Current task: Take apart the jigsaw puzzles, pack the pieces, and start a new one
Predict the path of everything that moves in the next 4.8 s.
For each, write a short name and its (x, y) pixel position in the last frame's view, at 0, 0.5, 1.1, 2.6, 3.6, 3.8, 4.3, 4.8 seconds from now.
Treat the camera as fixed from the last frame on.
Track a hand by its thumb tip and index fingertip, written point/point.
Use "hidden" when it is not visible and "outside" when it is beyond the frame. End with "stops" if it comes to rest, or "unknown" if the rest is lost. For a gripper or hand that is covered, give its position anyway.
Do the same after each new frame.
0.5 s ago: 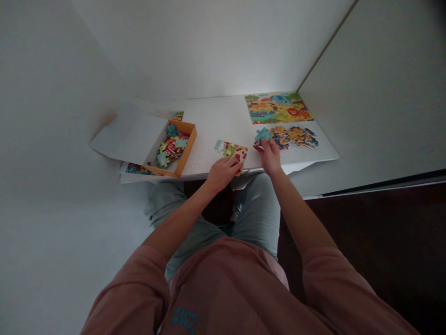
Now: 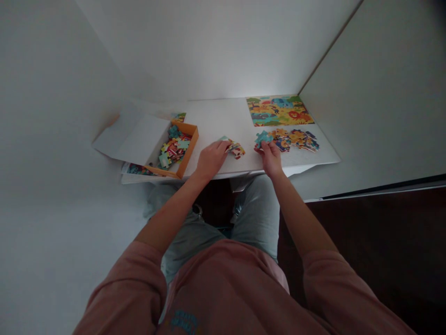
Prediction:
orange puzzle box: (174, 149) (174, 149) (174, 149) (174, 149) (174, 149) (174, 149) (168, 151) (164, 149)
teal-backed puzzle pieces: (263, 140) (261, 140) (201, 137) hidden hidden hidden hidden hidden
joined farm puzzle pieces: (228, 145) (197, 119) (173, 145) hidden hidden hidden hidden hidden
green and red puzzle pieces: (236, 150) (224, 149) hidden (224, 143) hidden hidden hidden hidden
left hand: (230, 151)/(233, 145) (192, 116)/(192, 113) (174, 158)/(165, 141) (219, 146)/(222, 140) (141, 168)/(125, 156) (139, 172)/(114, 164) (126, 160)/(119, 153) (145, 166)/(134, 152)
right hand: (264, 143)/(262, 147) (260, 144)/(259, 148) (200, 142)/(204, 147) (225, 150)/(230, 138) (203, 151)/(200, 138) (212, 169)/(207, 150) (215, 165)/(203, 156) (210, 150)/(201, 142)

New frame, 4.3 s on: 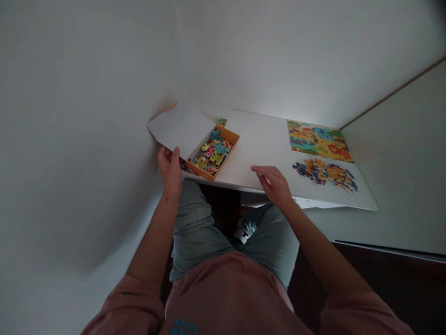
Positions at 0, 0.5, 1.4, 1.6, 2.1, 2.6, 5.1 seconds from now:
orange puzzle box: (212, 153) (214, 151) (227, 149) (237, 151) (275, 146) (266, 152) hidden
clear plastic bag: hidden hidden hidden hidden (209, 121) (199, 111) (181, 85)
clear plastic bag: hidden hidden hidden hidden (218, 110) hidden (185, 68)
left hand: (177, 151)/(171, 143) (198, 163)/(191, 147) (222, 176)/(209, 150) (230, 176)/(221, 150) (264, 179)/(258, 146) (214, 115)/(211, 107) (183, 108)/(183, 108)
right hand: (259, 179)/(251, 167) (254, 162)/(247, 153) (272, 172)/(267, 166) (273, 171)/(268, 165) (287, 151)/(279, 144) (277, 155)/(296, 145) unknown

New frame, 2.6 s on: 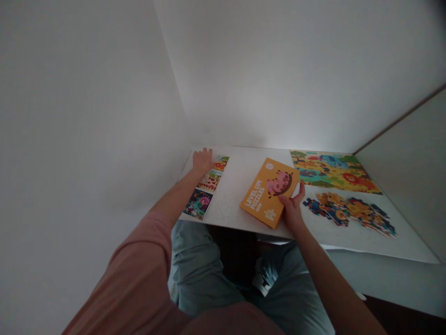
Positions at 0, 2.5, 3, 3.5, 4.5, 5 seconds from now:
orange puzzle box: (270, 192) hidden (214, 149) stops
clear plastic bag: (201, 160) (178, 157) (180, 144) (204, 142) (248, 199) (237, 189)
clear plastic bag: hidden (184, 139) (183, 128) (215, 141) (215, 149) (215, 149)
pile of loose puzzle pieces: (350, 212) (350, 212) (350, 212) (350, 212) (350, 212) (323, 201)
left hand: (215, 161)/(212, 153) (182, 172)/(182, 170) (180, 158)/(182, 155) (208, 143)/(208, 144) (259, 214)/(260, 207) (244, 201)/(244, 198)

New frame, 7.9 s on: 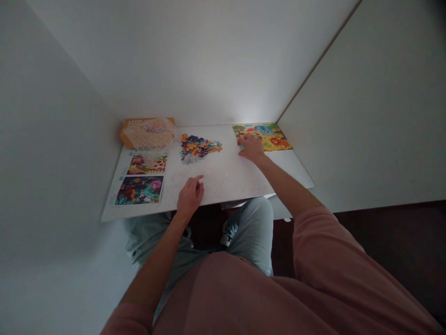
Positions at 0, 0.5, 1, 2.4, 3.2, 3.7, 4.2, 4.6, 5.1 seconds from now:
clear plastic bag: (197, 169) (196, 169) (196, 168) (198, 169) (204, 174) (209, 177) (210, 178) (208, 177) (205, 178)
green puzzle piece: hidden hidden (250, 142) (251, 147) (208, 174) (208, 177) (206, 178) hidden hidden
green and blue puzzle piece: hidden hidden hidden hidden (264, 160) (272, 164) (221, 179) hidden hidden
left hand: (202, 187)/(205, 177) (203, 187)/(205, 177) (202, 186)/(204, 177) (204, 182)/(204, 173) (201, 180)/(195, 171) (205, 183)/(200, 175) (203, 184)/(198, 178) (200, 175)/(194, 169) (183, 170)/(177, 164)
right hand: (241, 152)/(239, 145) (248, 148)/(245, 146) (252, 146)/(248, 139) (257, 152)/(254, 147) (258, 165)/(259, 157) (266, 166)/(271, 162) (225, 178)/(225, 168) (226, 193)/(224, 172) (229, 178)/(223, 171)

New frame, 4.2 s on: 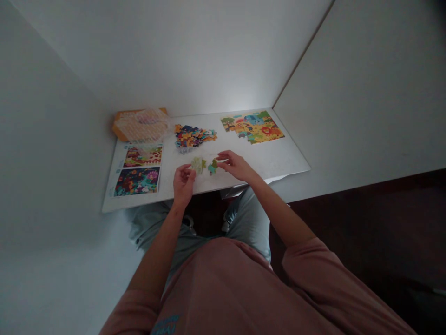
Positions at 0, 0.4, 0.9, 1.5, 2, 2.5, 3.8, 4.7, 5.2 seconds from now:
yellow-green puzzle pieces: hidden hidden hidden hidden hidden hidden (260, 136) (232, 143) (210, 157)
left hand: (196, 172)/(191, 166) (190, 162)/(185, 156) (173, 157)/(167, 152) (195, 177)/(186, 161) (194, 174)/(191, 175) (192, 173)/(190, 172) (191, 173)/(189, 173) (197, 165)/(190, 169) (196, 164)/(192, 169)
right hand: (218, 165)/(218, 156) (219, 179)/(216, 159) (221, 164)/(215, 158) (229, 157)/(223, 157) (251, 144)/(254, 135) (249, 138)/(255, 128) (256, 144)/(262, 138) (231, 149)/(226, 145) (227, 164)/(213, 149)

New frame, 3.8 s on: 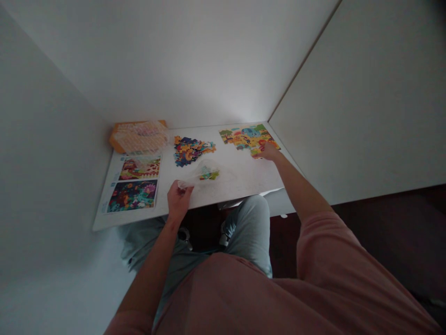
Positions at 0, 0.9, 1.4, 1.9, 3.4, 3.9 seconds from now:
clear plastic bag: (203, 174) (207, 177) (208, 174) (208, 173) (210, 173) (214, 180)
assembled jungle animal puzzle: (250, 140) (250, 140) (250, 140) (250, 140) (254, 147) (259, 153)
yellow-green puzzle pieces: (259, 149) (235, 160) (213, 172) (210, 173) hidden hidden
green corner puzzle piece: hidden hidden hidden (225, 137) (231, 153) (239, 164)
left hand: (192, 187)/(190, 188) (198, 180)/(192, 183) (198, 180)/(194, 184) (195, 182)/(191, 180) (205, 184)/(206, 183) (213, 191)/(213, 188)
right hand: (255, 157)/(260, 151) (235, 166)/(229, 162) (229, 180)/(215, 164) (225, 189)/(214, 153) (253, 174)/(249, 165) (242, 184)/(243, 165)

